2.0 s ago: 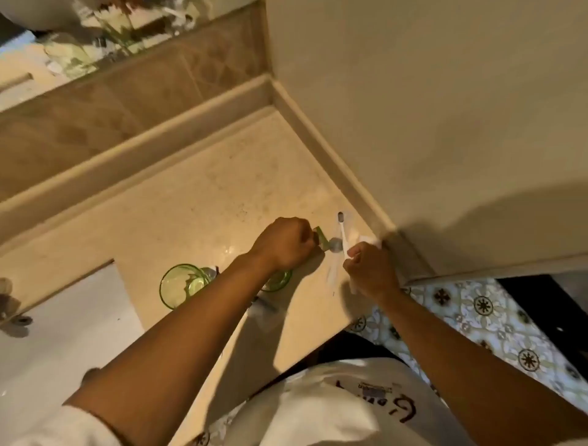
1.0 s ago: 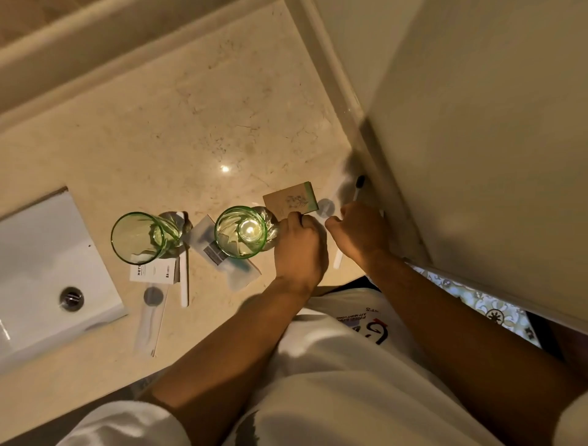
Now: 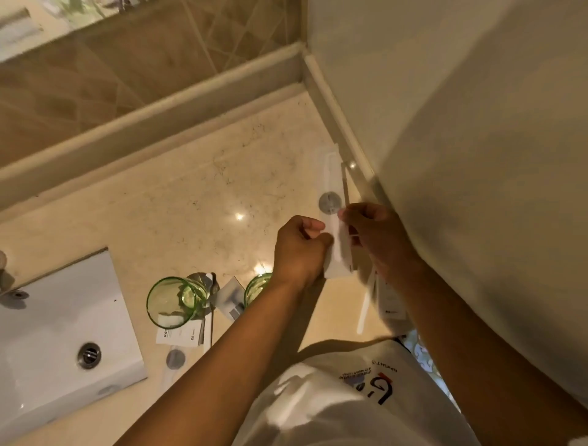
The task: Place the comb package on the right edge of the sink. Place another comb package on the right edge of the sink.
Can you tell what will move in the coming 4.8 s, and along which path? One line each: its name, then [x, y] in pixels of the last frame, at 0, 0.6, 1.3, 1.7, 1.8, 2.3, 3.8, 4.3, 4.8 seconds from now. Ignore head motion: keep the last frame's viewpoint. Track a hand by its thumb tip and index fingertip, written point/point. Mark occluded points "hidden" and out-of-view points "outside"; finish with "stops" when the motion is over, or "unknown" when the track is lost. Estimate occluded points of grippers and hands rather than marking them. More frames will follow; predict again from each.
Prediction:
comb in translucent package: [332, 212] [300, 164] [302, 135] [307, 137] [312, 133] stops
comb in translucent package: [173, 367] [173, 367] [173, 367] [173, 367] [173, 367] [173, 367] [173, 367] [173, 367] [175, 383]
left hand: [324, 236]/[322, 229] [296, 185]/[291, 173] [284, 148]/[286, 137] [293, 135]/[298, 119] [298, 133]/[302, 116] [309, 133]/[308, 113] [204, 349]/[214, 352] [188, 397]/[192, 387] [175, 397]/[153, 390]
right hand: [342, 210]/[340, 214] [313, 164]/[312, 159] [311, 160]/[310, 147] [295, 172]/[304, 155] [297, 170]/[305, 154] [298, 169]/[306, 153] [223, 297]/[219, 300] [226, 381]/[223, 372] [177, 401]/[171, 387]

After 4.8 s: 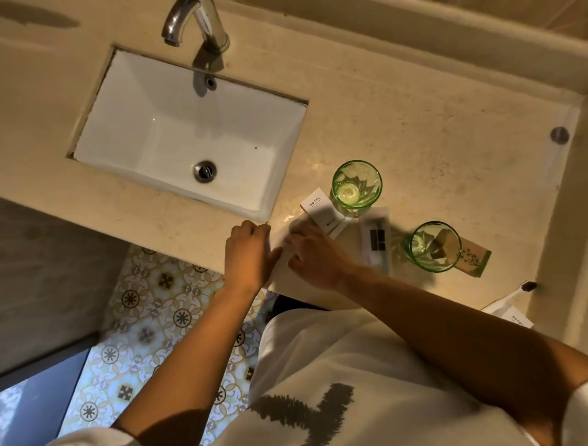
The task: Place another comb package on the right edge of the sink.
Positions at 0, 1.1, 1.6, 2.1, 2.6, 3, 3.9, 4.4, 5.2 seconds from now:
comb in translucent package: [280, 243] [260, 265] [301, 176] [486, 135] [534, 145] [529, 136] stops
left hand: [279, 252]/[265, 234] [258, 288]/[255, 280] [304, 209]/[300, 197] [488, 114]/[486, 127] [533, 134]/[525, 133] [528, 122]/[515, 127] [527, 142]/[536, 127] [520, 144]/[534, 127] [523, 138]/[528, 124]
right hand: [291, 256]/[286, 242] [291, 247]/[291, 243] [306, 199]/[314, 212] [500, 144]/[489, 155] [544, 161]/[531, 165] [541, 151]/[533, 155] [500, 167]/[516, 156] [503, 166]/[518, 153] [511, 168]/[520, 154]

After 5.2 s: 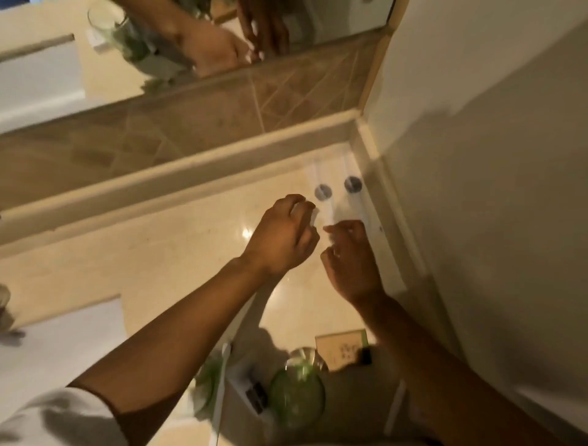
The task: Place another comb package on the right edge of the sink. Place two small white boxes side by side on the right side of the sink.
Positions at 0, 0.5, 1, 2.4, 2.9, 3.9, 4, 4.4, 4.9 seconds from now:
small white hotel box: hidden [174, 419] [174, 419] outside [138, 370] [284, 179] [283, 175] stops
left hand: [310, 227]/[310, 207] [246, 372]/[260, 381] outside outside [112, 380]/[105, 373] [271, 193]/[282, 183] [269, 189]/[280, 180] [267, 184]/[278, 175] [321, 261]/[328, 271]
right hand: [325, 248]/[325, 230] [331, 343]/[322, 339] [336, 407]/[327, 412] outside/[170, 432] [150, 400]/[149, 348] [288, 191]/[290, 168] [286, 186]/[289, 164] [279, 184]/[287, 164] [365, 276]/[362, 256]

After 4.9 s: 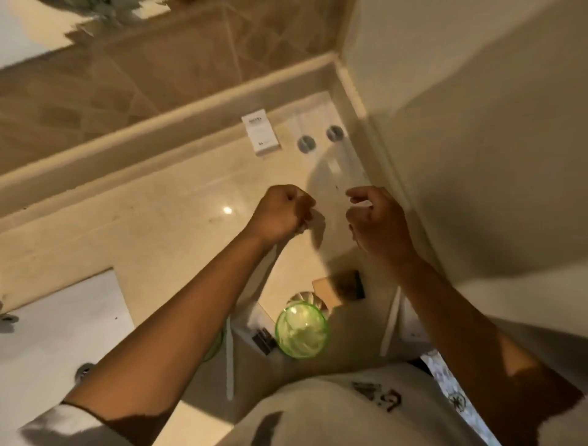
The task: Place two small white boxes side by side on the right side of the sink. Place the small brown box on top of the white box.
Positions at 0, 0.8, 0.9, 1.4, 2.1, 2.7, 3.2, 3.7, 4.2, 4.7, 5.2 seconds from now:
small white hotel box: [413, 324] [419, 321] [420, 320] [384, 266] [243, 172] [236, 155] [235, 144] [232, 138] [235, 146] stops
small brown box with green edge: [338, 290] [338, 290] [338, 290] [338, 290] [338, 290] [338, 290] [338, 290] [338, 290] [338, 290] [338, 290] [332, 279]
left hand: [309, 209]/[316, 217] [413, 305]/[406, 307] [414, 302]/[409, 306] [365, 259]/[361, 250] [232, 182]/[228, 174] [232, 172]/[222, 155] [235, 168]/[237, 153] [235, 165]/[233, 147] [251, 197]/[246, 178] [274, 317]/[285, 317] [275, 320]/[279, 315]
right hand: [352, 216]/[347, 198] [410, 335]/[422, 315] [414, 334]/[422, 312] [375, 285]/[395, 250] [256, 190]/[255, 173] [261, 166]/[257, 147] [261, 149]/[253, 134] [258, 149]/[252, 132] [288, 186]/[284, 168] [335, 286]/[325, 275] [339, 290]/[332, 261]

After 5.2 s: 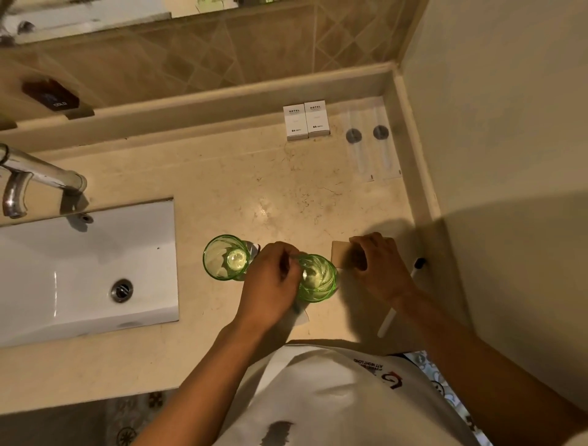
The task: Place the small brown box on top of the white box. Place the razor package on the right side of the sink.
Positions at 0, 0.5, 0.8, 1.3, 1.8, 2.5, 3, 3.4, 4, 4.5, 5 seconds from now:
small brown box with green edge: [350, 255] [322, 191] [309, 141] [306, 109] stops
razor in translucent package: [300, 314] [300, 314] [300, 314] [300, 314] [300, 314] [300, 314] [300, 314] [283, 292] [273, 281] [254, 195] [259, 155]
left hand: [295, 258]/[299, 254] [309, 203]/[305, 173] [298, 150]/[291, 130] [293, 120]/[288, 104] [294, 120]/[290, 104] [203, 191]/[210, 190] [237, 309]/[247, 315] [277, 303]/[277, 312] [269, 292]/[259, 295] [247, 191]/[251, 191] [252, 154]/[254, 157]
right hand: [354, 266]/[354, 239] [325, 200]/[332, 169] [315, 148]/[327, 125] [314, 114]/[323, 98] [316, 115]/[324, 100] [278, 202]/[269, 202] [271, 261]/[264, 253] [271, 266]/[270, 264] [268, 246]/[267, 242] [256, 174]/[251, 170] [271, 157]/[267, 157]

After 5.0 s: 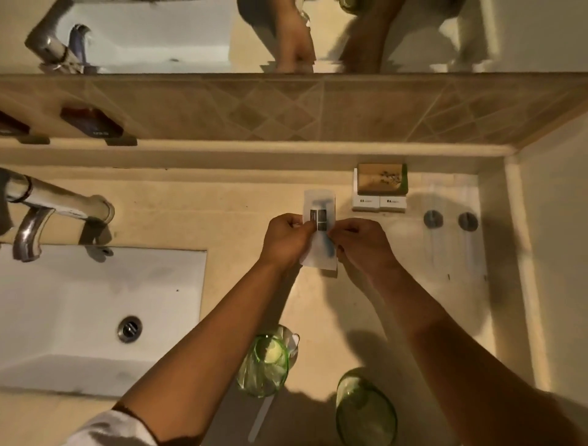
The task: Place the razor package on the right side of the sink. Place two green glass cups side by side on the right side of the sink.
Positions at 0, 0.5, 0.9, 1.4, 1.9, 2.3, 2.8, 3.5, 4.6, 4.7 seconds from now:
razor in translucent package: [319, 229] [329, 211] [330, 209] [328, 203] [324, 201] stops
green glass cup: [264, 366] [264, 366] [264, 366] [264, 366] [264, 366] [262, 364] [252, 325] [270, 193] [275, 175] [275, 175]
left hand: [311, 225]/[311, 228] [317, 224]/[311, 208] [317, 226]/[321, 206] [315, 221]/[319, 198] [256, 259]/[276, 257] [252, 387]/[246, 349] [243, 341]/[228, 320] [258, 212]/[259, 189] [254, 222]/[254, 206] [257, 249]/[263, 233]
right hand: [332, 231]/[328, 233] [343, 228]/[351, 214] [338, 230]/[343, 213] [339, 223]/[341, 206] [322, 277]/[312, 271] [288, 374]/[262, 333] [261, 344]/[249, 300] [270, 217]/[290, 192] [307, 221]/[314, 192] [329, 238]/[327, 217]

